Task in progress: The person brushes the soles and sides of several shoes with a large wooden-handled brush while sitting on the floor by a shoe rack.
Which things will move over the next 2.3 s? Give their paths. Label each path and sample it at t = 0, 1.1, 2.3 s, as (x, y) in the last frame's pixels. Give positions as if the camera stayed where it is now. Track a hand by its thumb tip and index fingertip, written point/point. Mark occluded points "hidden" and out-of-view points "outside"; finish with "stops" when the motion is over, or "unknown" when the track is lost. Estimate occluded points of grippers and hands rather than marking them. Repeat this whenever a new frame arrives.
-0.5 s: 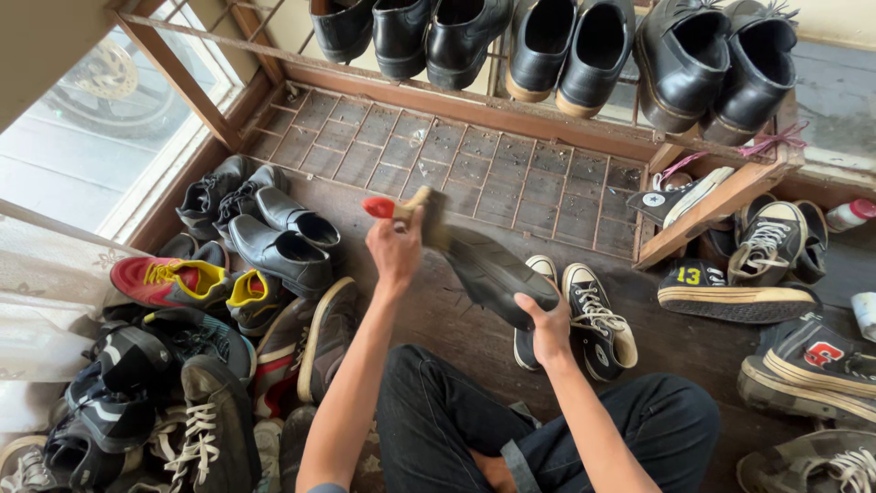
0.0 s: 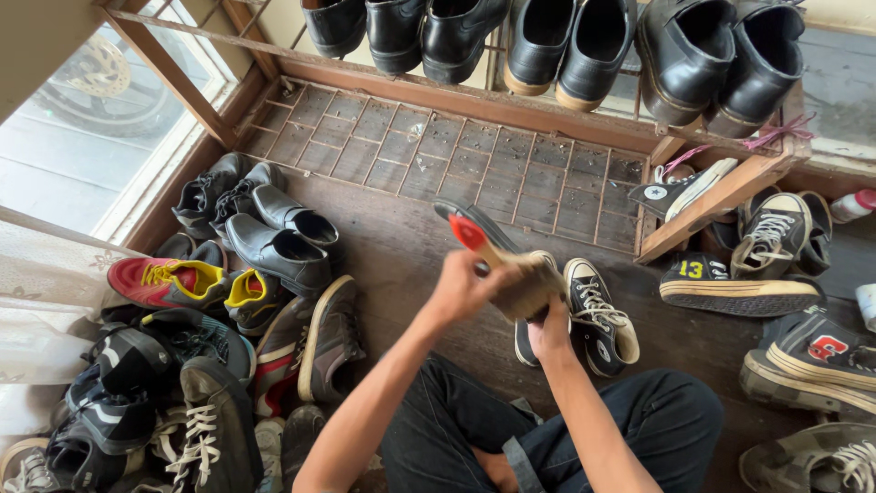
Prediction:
wooden brush with red-tipped handle: (504, 266) (397, 198) (407, 308)
left hand: (510, 270)/(512, 258) (399, 192)/(389, 184) (401, 288)/(403, 282)
right hand: (549, 284)/(540, 272) (556, 291)/(518, 286) (514, 284)/(489, 283)

